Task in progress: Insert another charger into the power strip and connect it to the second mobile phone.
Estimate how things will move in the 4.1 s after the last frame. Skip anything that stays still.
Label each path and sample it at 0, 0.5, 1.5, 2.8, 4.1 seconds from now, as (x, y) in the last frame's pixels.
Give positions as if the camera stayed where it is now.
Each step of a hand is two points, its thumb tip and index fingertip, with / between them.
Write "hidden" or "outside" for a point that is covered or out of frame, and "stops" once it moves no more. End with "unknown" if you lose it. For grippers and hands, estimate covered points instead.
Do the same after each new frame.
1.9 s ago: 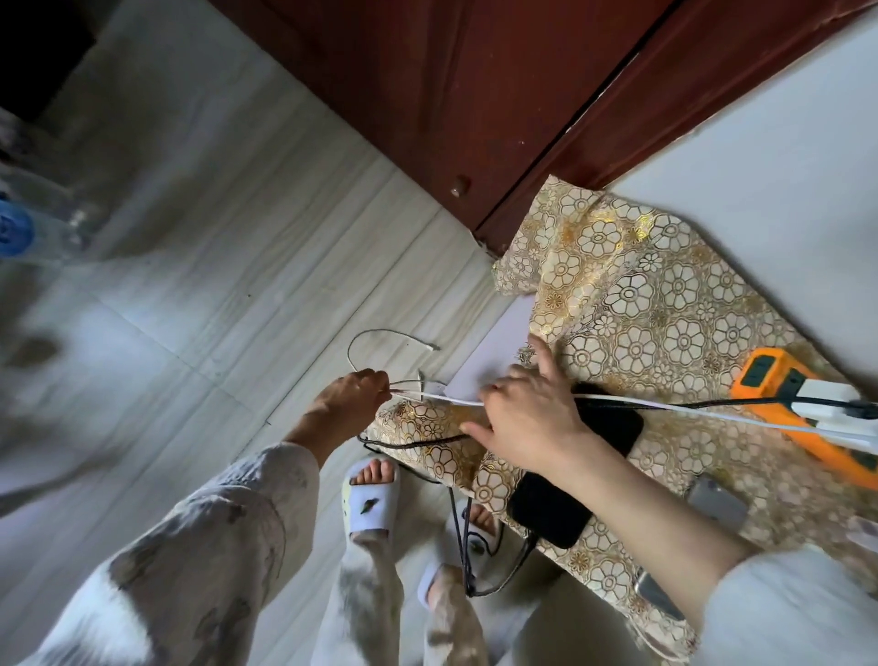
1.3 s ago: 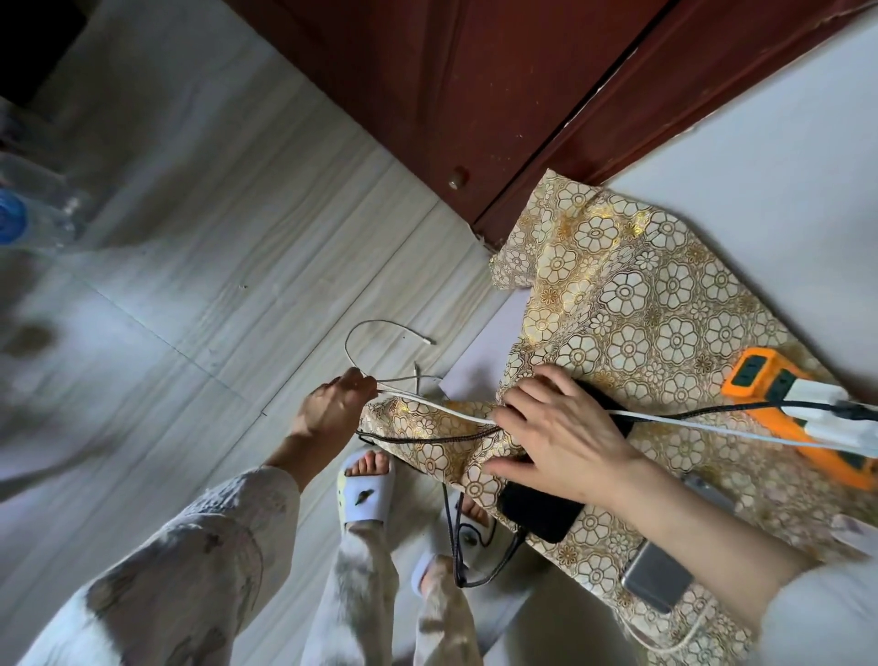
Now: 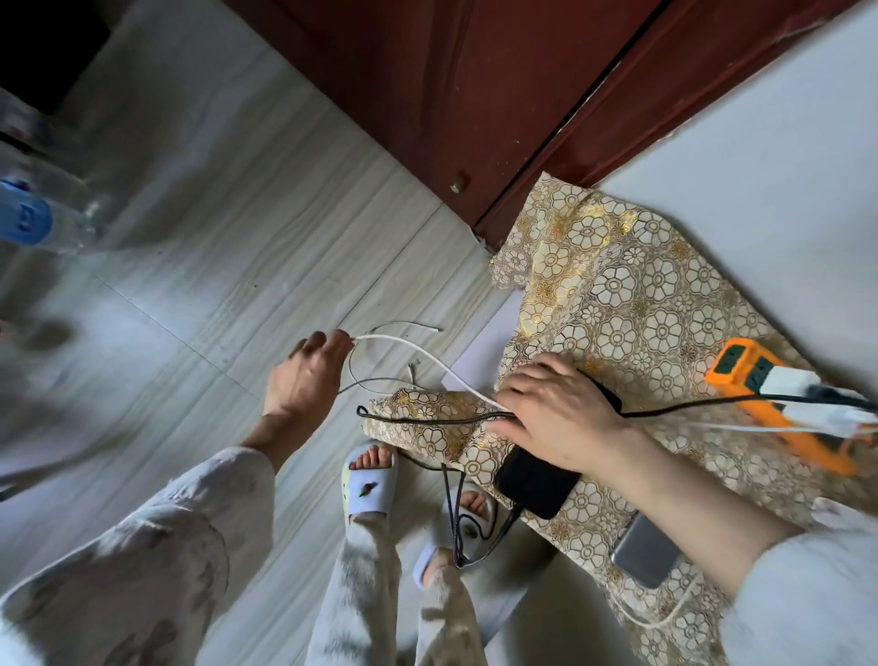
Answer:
long white charging cable: (384, 338) (531, 368) hidden hidden hidden
left hand: (351, 344)/(346, 343) (509, 365)/(494, 338) unknown
right hand: (477, 417)/(489, 387) (571, 401)/(552, 379) unknown

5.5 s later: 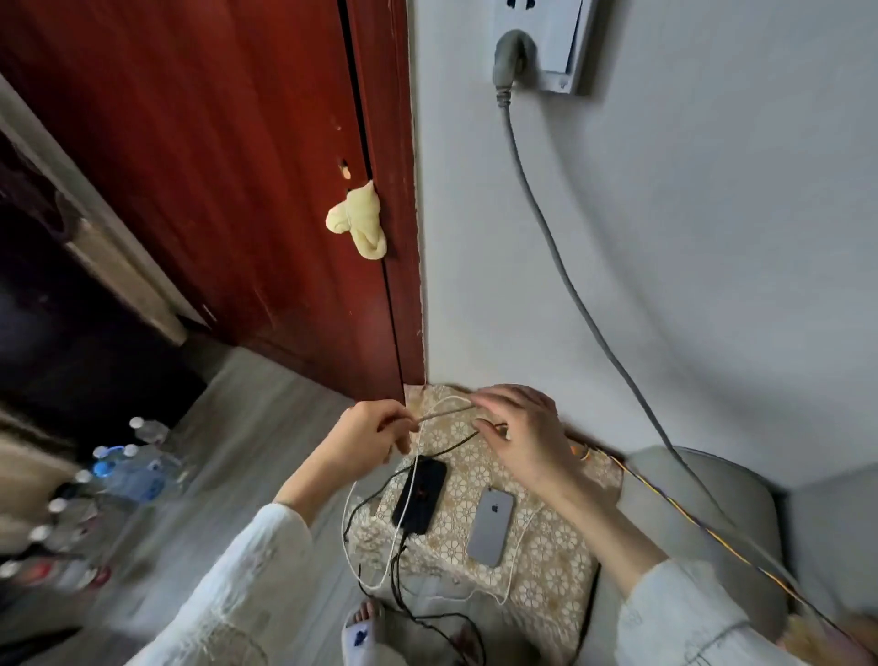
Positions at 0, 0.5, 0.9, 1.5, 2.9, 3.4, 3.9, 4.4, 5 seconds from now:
long white charging cable: (418, 437) (403, 497) (390, 529) (395, 505) (393, 541) (371, 548) (351, 531) (327, 499) (336, 505)
silver iPhone: (490, 526) (490, 526) (487, 525) (450, 506) (482, 504) (471, 515) (451, 499) stops
left hand: (408, 418)/(419, 432) (375, 518)/(389, 502) (373, 522)/(386, 514) (405, 515)/(413, 516) (366, 562)/(365, 564) (304, 574)/(310, 572) (288, 553)/(295, 553) (260, 547)/(271, 542) (348, 545)/(362, 514)
right hand: (473, 424)/(470, 396) (487, 517)/(494, 523) (465, 517)/(515, 513) (445, 489)/(451, 507) (469, 495)/(485, 506) (452, 513)/(502, 505) (397, 495)/(399, 501) (389, 445)/(385, 444) (418, 513)/(424, 505)

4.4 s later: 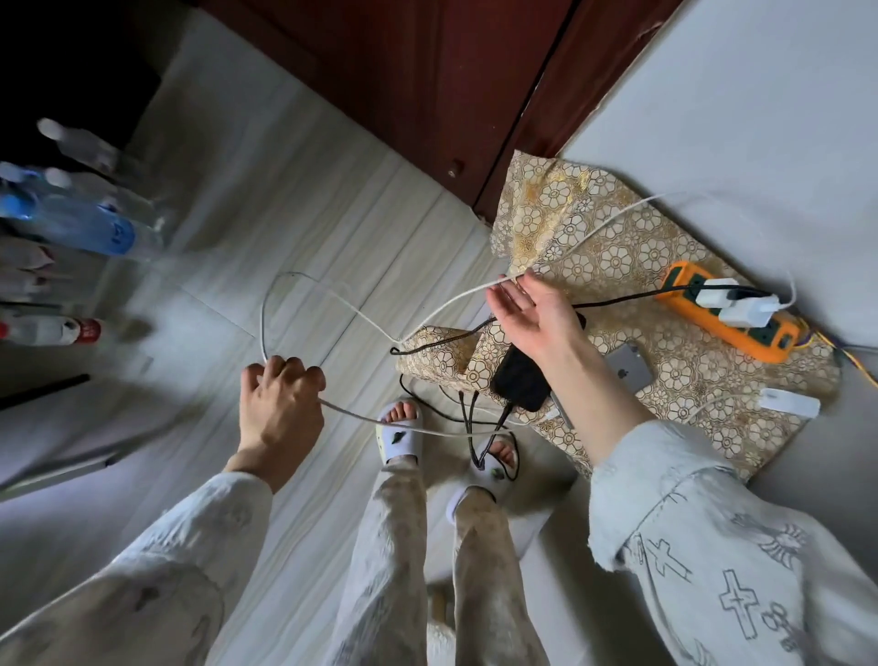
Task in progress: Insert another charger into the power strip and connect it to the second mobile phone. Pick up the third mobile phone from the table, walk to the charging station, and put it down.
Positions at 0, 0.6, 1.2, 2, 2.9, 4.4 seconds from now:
silver iPhone: (612, 378) (612, 378) (614, 397) hidden hidden hidden
left hand: (297, 400)/(312, 389) (432, 410)/(450, 365) (502, 400)/(486, 350) outside unknown
right hand: (516, 272)/(509, 271) (545, 388)/(548, 369) (589, 439)/(586, 391) outside unknown

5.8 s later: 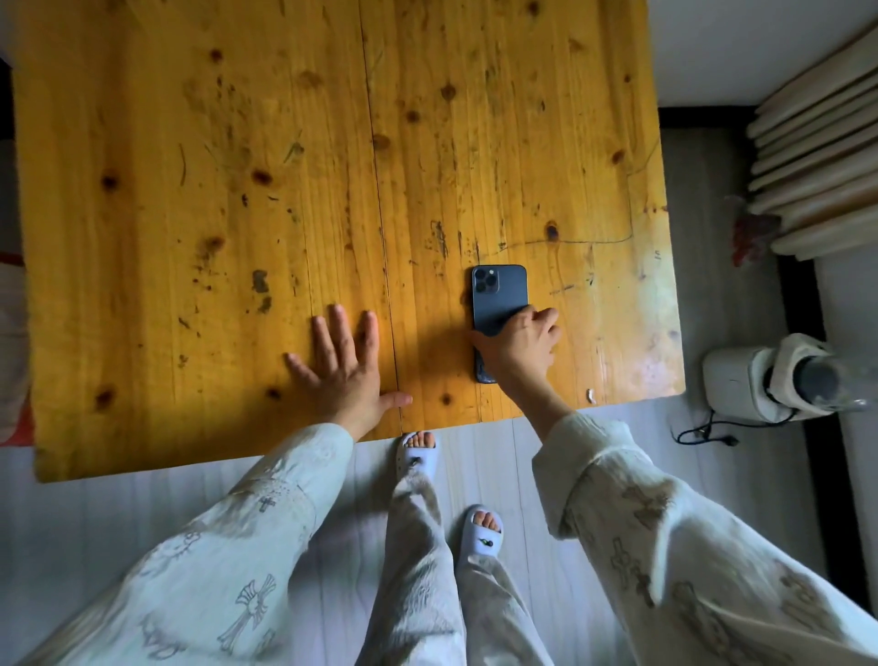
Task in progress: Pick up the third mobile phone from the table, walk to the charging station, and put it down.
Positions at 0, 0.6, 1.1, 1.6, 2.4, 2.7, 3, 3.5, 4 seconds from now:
dark blue iPhone: (499, 320) (595, 410) outside outside outside outside outside outside outside
left hand: (414, 395)/(365, 309) (429, 375)/(416, 350) outside outside outside outside outside outside outside
right hand: (471, 330)/(530, 311) (564, 425)/(613, 405) outside outside outside outside outside outside outside

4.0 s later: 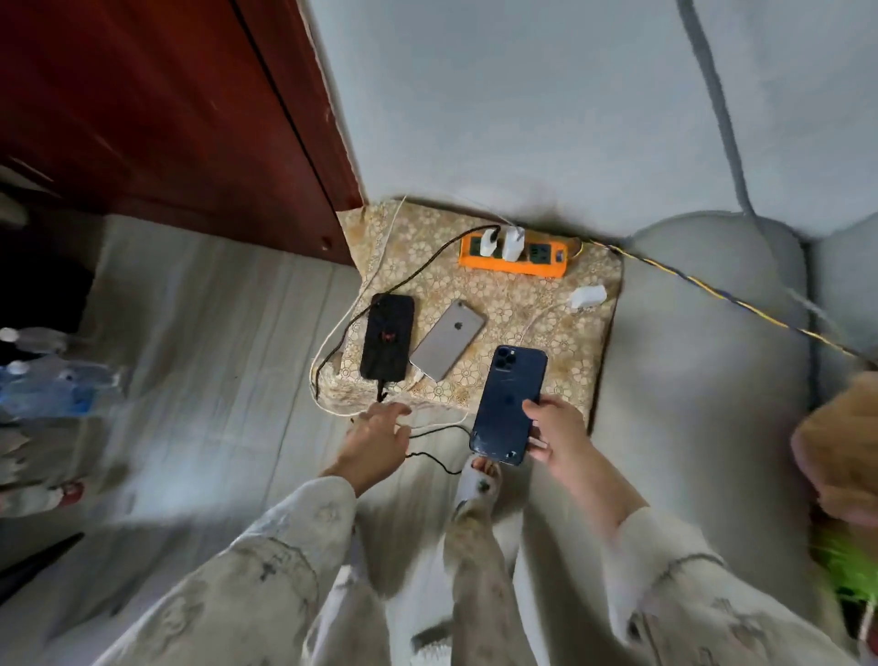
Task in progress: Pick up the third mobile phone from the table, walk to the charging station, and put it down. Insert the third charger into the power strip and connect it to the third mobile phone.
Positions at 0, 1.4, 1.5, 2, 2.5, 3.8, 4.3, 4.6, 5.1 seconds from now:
dark blue iPhone: (508, 404) (472, 350) stops
white charger plug: (587, 295) (587, 295) (587, 295) (575, 298) (554, 241) (537, 243) stops
off-white charging cable: (532, 321) (532, 321) (532, 321) (532, 321) (537, 417) (534, 382) (537, 370) (537, 370) (515, 401)
left hand: (405, 424)/(406, 406) (438, 374)/(433, 333) (442, 373)/(433, 332) (470, 373)/(428, 314) (470, 373)/(428, 312) (470, 370)/(428, 311) (470, 370)/(428, 311) (470, 370)/(428, 310) (461, 434)/(477, 405)
right hand: (521, 407)/(523, 396) (486, 351)/(493, 346) (487, 352)/(491, 348) (583, 307)/(575, 281) (556, 251)/(559, 238) (533, 240)/(547, 240) (530, 240)/(544, 247) (531, 323)/(515, 342) (516, 384)/(507, 394)

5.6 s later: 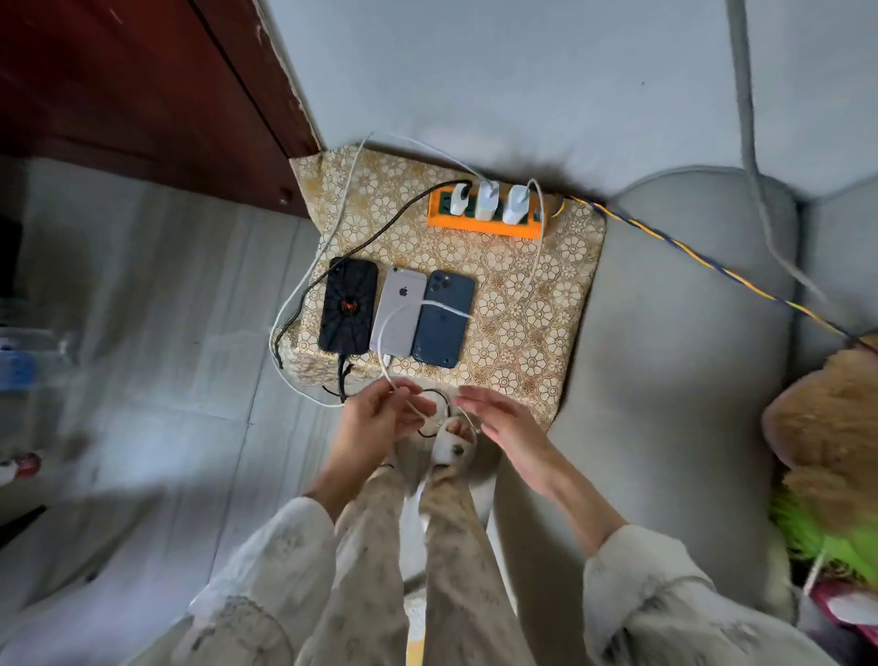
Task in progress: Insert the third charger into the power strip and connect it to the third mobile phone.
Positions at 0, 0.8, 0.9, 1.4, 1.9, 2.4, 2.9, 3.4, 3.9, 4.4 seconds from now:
dark blue iPhone: (443, 319) (443, 319) (443, 319) (443, 319) (443, 319) (443, 319) (443, 319) (443, 319) (461, 328) (422, 313)
off-white charging cable: (412, 398) (455, 423) (459, 432) (488, 458) (457, 397) (460, 399) (455, 382) (476, 384) (484, 387) (482, 411)
left hand: (402, 391)/(420, 396) (405, 404)/(427, 419) (397, 394)/(414, 402) (369, 378)/(384, 377) (442, 444)/(452, 434) (435, 458)/(445, 458) (404, 364)/(412, 351) (448, 364)/(441, 320) (460, 334)/(438, 328) (415, 323)/(415, 320)
right hand: (469, 405)/(456, 391) (471, 416)/(466, 407) (476, 426)/(481, 414) (570, 430)/(559, 444) (497, 374)/(466, 394) (496, 334)/(467, 343) (481, 325)/(468, 333) (488, 327)/(473, 334) (506, 336)/(489, 342) (477, 350)/(472, 353)

